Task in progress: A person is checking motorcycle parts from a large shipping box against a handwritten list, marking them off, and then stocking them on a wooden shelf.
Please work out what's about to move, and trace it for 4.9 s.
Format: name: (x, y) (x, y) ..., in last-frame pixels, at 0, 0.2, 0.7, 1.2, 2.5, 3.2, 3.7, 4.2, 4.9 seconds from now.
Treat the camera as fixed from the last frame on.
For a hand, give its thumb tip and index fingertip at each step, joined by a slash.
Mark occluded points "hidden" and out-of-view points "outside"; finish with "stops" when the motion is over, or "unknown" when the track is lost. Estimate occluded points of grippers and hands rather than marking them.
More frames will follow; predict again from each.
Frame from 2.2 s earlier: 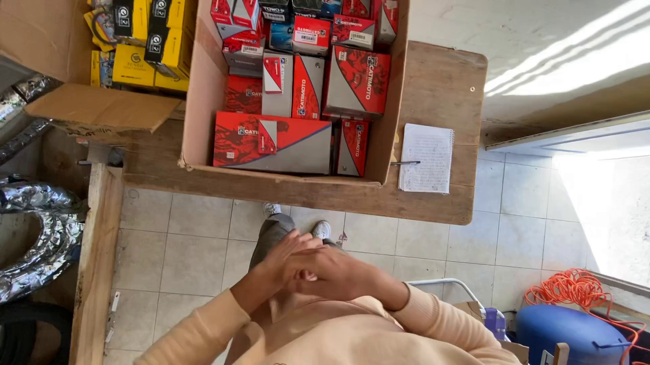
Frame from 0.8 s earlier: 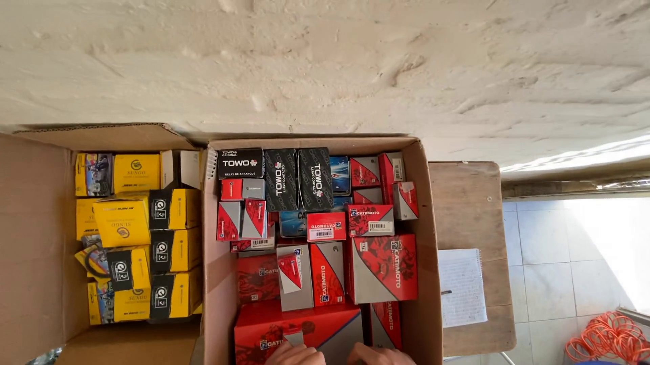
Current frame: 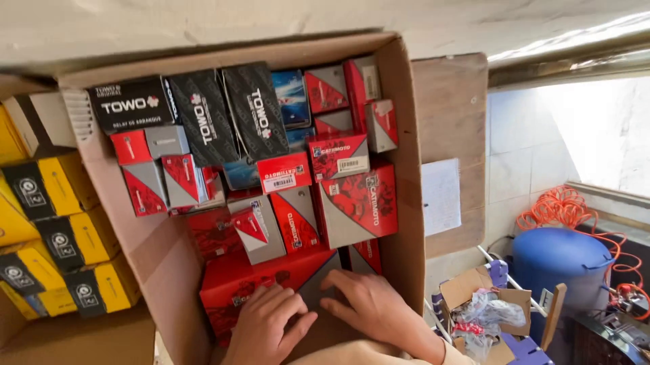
small red and grey Catimoto box: (339, 157) (339, 157) (339, 157) (339, 157) (338, 157) (343, 152) (339, 142) (333, 161) (349, 361)
left hand: (314, 310)/(296, 319) (316, 314)/(300, 318) (320, 314)/(311, 314) (330, 318)/(320, 318) (324, 303)/(320, 304) (320, 290)/(320, 291) (329, 318)/(327, 315) (329, 296)/(332, 295) outside/(332, 324)
right hand: (324, 303)/(327, 291) (325, 303)/(327, 290) (329, 304)/(327, 287) (335, 313)/(334, 299) (347, 183)/(361, 133) (351, 181)/(357, 177) (350, 168)/(360, 124) (343, 191)/(354, 148) outside/(355, 328)

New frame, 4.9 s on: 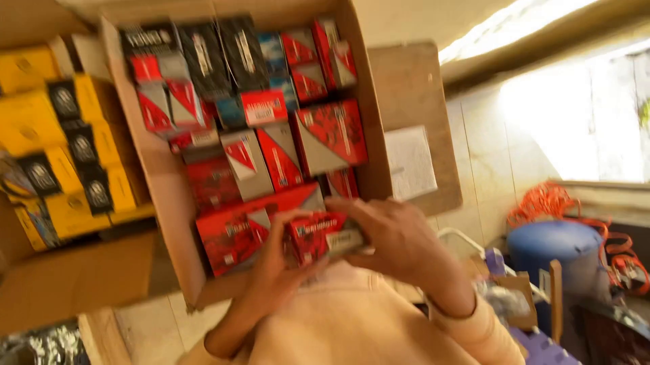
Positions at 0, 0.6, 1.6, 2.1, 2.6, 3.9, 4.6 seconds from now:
small red and grey Catimoto box: (325, 236) (395, 265) (437, 236) (422, 221) (450, 204) (433, 213) (425, 215)
left hand: (329, 261)/(311, 216) (416, 304)/(390, 257) (470, 257)/(440, 225) (455, 240)/(422, 207) (475, 224)/(454, 193) (451, 229)/(446, 194) (440, 237)/(432, 201)
right hand: (345, 256)/(328, 203) (421, 248)/(429, 220) (464, 244)/(496, 200) (482, 217)/(470, 199) (472, 203)/(466, 184) (482, 205)/(490, 192) (443, 224)/(445, 207)

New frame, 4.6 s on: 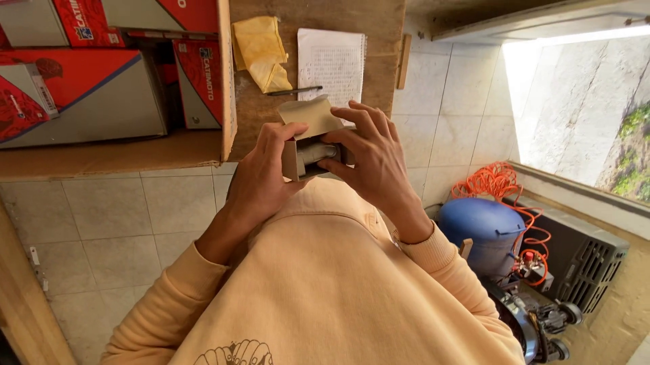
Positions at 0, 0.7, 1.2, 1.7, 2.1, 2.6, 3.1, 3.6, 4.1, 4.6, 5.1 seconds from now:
small red and grey Catimoto box: (313, 148) (320, 134) (344, 129) (341, 127) (343, 127) (358, 125) (364, 122) (374, 112) (364, 116) (363, 109) (356, 111)
flanged metal intake pipe: (317, 153) (368, 144) (413, 144) (395, 142) (401, 139) (391, 126) (389, 124) (369, 136) (385, 125) (366, 118) (348, 121)
left hand: (311, 176)/(304, 125) (328, 162)/(309, 115) (348, 155)/(330, 111) (348, 157)/(330, 108) (352, 149)/(327, 103) (361, 152)/(338, 104) (370, 152)/(338, 102) (377, 153)/(349, 88) (370, 153)/(339, 90) (358, 147)/(329, 99) (351, 147)/(312, 84)
right hand: (317, 162)/(327, 140) (358, 163)/(363, 129) (418, 164)/(396, 140) (383, 154)/(397, 128) (390, 130)/(402, 117) (396, 130)/(400, 102) (401, 120)/(397, 111) (394, 116)/(377, 119) (397, 114)/(392, 112) (380, 119)/(394, 83) (380, 107)/(367, 95)

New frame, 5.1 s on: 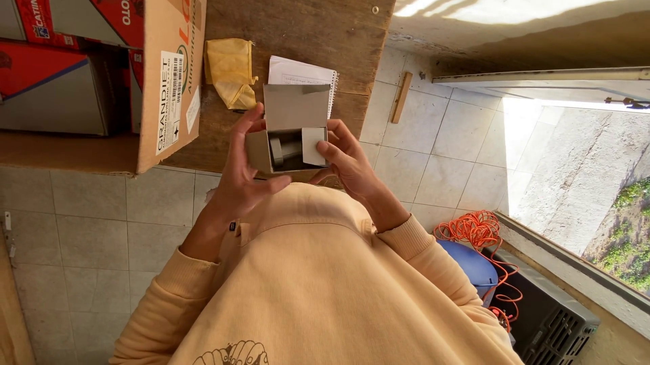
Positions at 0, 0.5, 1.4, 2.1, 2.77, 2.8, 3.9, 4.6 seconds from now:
small red and grey Catimoto box: (297, 142) (296, 145) (294, 147) (291, 159) (289, 155) (289, 155) (285, 163) (240, 130)
left hand: (283, 176)/(254, 109) (283, 158)/(270, 124) (267, 163)/(278, 113) (301, 199)/(283, 130) (290, 183)/(275, 119) (290, 184)/(274, 118) (277, 175)/(262, 134) (244, 163)/(226, 126)
right hand: (321, 143)/(315, 128) (329, 133)/(316, 129) (315, 152)/(315, 117) (318, 176)/(315, 130) (309, 174)/(313, 123) (310, 175)/(313, 122) (294, 180)/(297, 143) (263, 135)/(271, 119)

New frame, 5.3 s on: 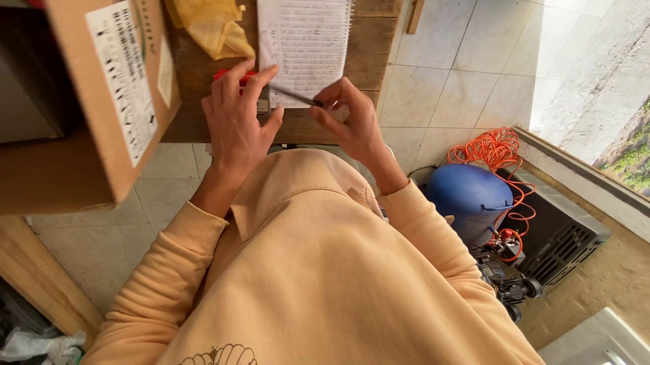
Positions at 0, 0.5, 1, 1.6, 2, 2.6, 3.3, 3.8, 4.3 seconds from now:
black pen: (297, 96) (359, 88) (336, 81) (382, 90) (415, 97) (393, 60) (380, 45) (375, 61) (370, 71)
spiral notebook with handwritten list: (305, 49) (305, 49) (295, 51) (288, 50) (327, 61) stops
left hand: (282, 108)/(275, 71) (307, 108)/(302, 84) (264, 105)/(276, 68) (339, 107)/(335, 114) (324, 114)/(342, 81) (310, 104)/(329, 64) (313, 97)/(327, 54) (315, 99)/(327, 54) (317, 108)/(331, 63)
right hand: (315, 105)/(323, 103) (346, 83)/(345, 88) (335, 88)/(339, 56) (345, 80)/(331, 77) (405, 84)/(399, 83) (391, 59)/(388, 53) (377, 43)/(376, 41) (372, 60)/(373, 58) (371, 75)/(366, 67)

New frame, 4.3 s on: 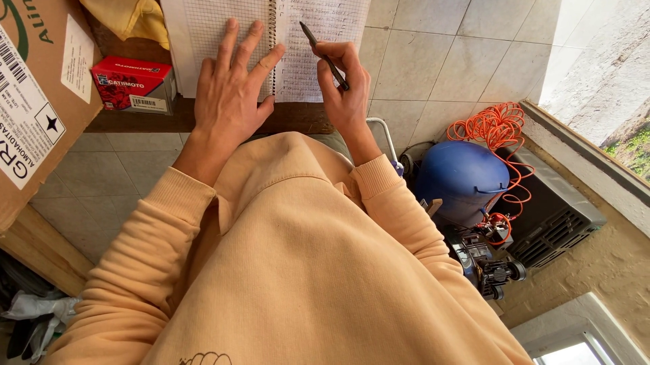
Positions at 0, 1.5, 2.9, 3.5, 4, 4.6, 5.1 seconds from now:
black pen: (324, 56) (355, 110) (260, 120) (268, 66) (279, 42) (300, 60) (262, 25)
spiral notebook with handwritten list: (271, 45) (273, 53) (225, 61) (248, 50) (251, 44) (248, 46) (239, 43)
left hand: (271, 96)/(282, 44) (282, 101)/(283, 56) (240, 91)/(209, 41) (235, 97)/(213, 49) (231, 92)/(221, 31) (226, 75)/(190, 14) (220, 80)/(207, 23)
right hand: (324, 61)/(318, 52) (349, 114)/(342, 103) (246, 140)/(254, 128) (249, 84)/(256, 67) (277, 57)/(263, 36) (285, 80)/(288, 53) (258, 28)/(260, 18)

